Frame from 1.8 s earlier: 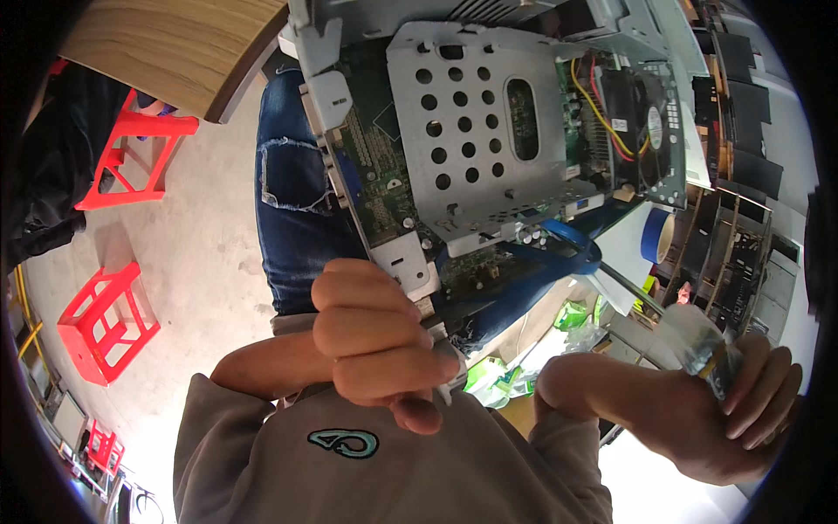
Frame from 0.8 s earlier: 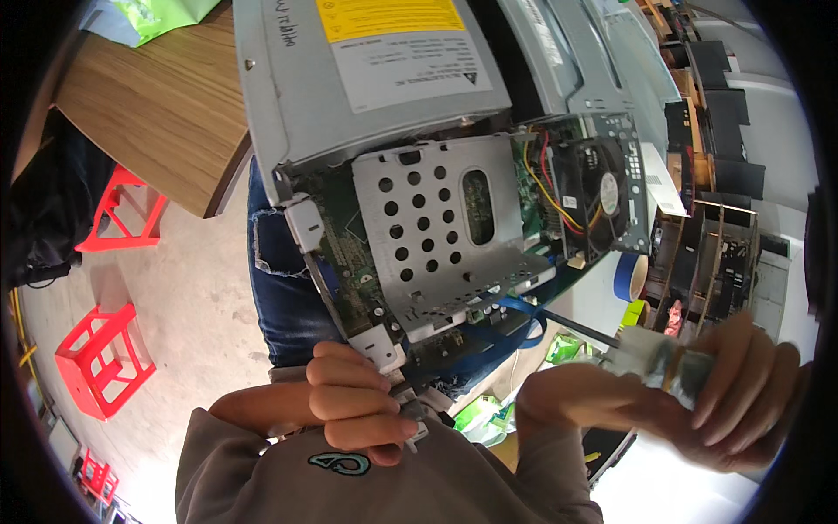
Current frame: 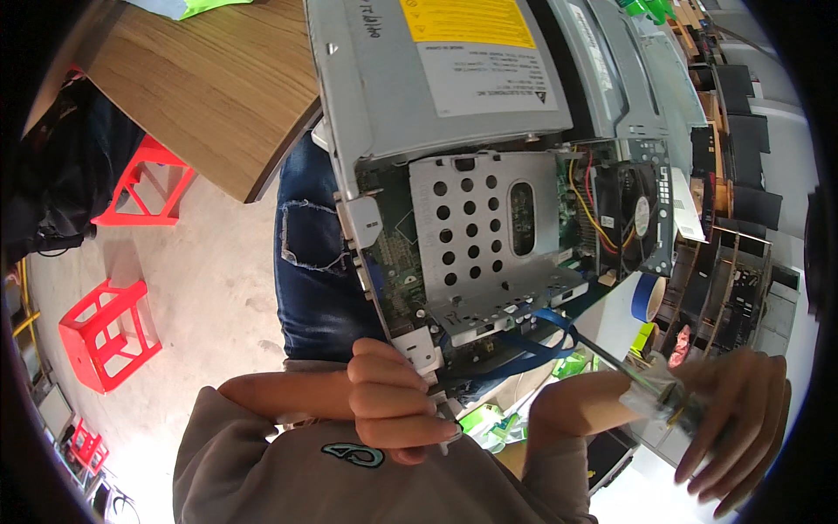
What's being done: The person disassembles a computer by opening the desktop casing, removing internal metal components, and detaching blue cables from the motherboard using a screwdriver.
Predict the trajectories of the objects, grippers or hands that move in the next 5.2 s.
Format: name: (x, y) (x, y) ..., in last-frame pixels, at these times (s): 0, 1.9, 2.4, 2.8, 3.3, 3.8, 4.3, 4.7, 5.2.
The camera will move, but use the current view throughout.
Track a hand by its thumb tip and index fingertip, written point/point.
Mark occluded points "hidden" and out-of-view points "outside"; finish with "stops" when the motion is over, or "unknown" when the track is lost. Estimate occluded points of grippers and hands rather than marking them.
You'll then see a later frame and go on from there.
long screwdriver with plastic-wrapped handle: (638, 383) (636, 375) (631, 395) (585, 365) (589, 335) (608, 336) (604, 337) (619, 340) (637, 344)
perforated metal drive bracket: (490, 238) (475, 209) (519, 138) (130, 114) (64, 144) (72, 169) (83, 170) (74, 195) (74, 215)
open desktop computer case: (495, 183) (464, 180) stops
left hand: (419, 464)/(455, 428) (422, 337)/(444, 306) unknown

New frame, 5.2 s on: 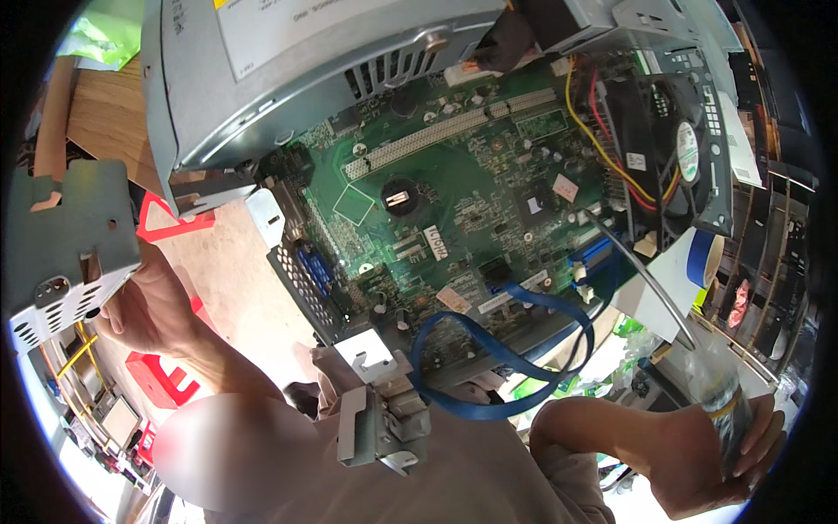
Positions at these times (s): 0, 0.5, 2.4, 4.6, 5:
long screwdriver with plastic-wrapped handle: (691, 341) (682, 362) (641, 263) hidden (699, 402)
perforated metal drive bracket: (68, 255) (80, 268) (83, 326) (275, 231) (697, 319)
left hand: (90, 296)/(75, 284) (90, 274)/(97, 282) (107, 337)/(101, 330) (82, 413)/(75, 327) (415, 445)/(385, 395)

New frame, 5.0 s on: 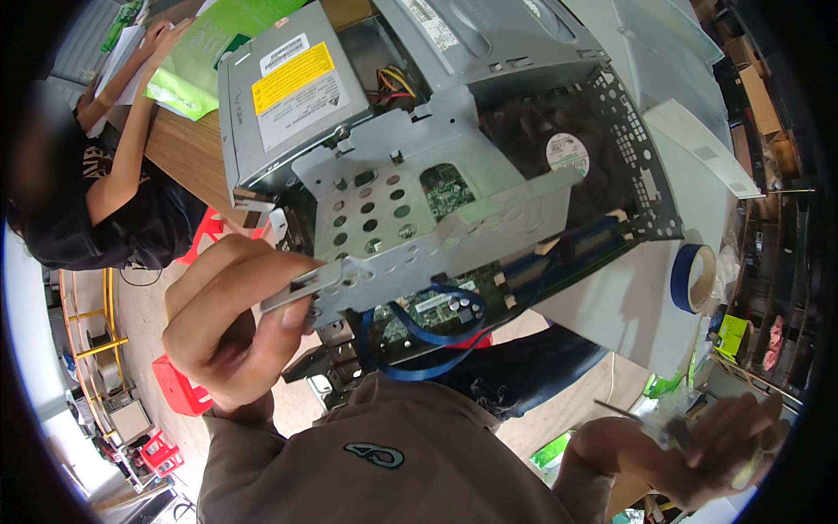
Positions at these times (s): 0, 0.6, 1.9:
long screwdriver with plastic-wrapped handle: (670, 430) (656, 426) (671, 367)
perforated metal drive bracket: (419, 210) (413, 232) (447, 201)
open desktop computer case: (426, 151) (426, 151) (447, 164)
left hand: (310, 303)/(301, 261) (349, 336)/(366, 303) (284, 373)/(358, 372)

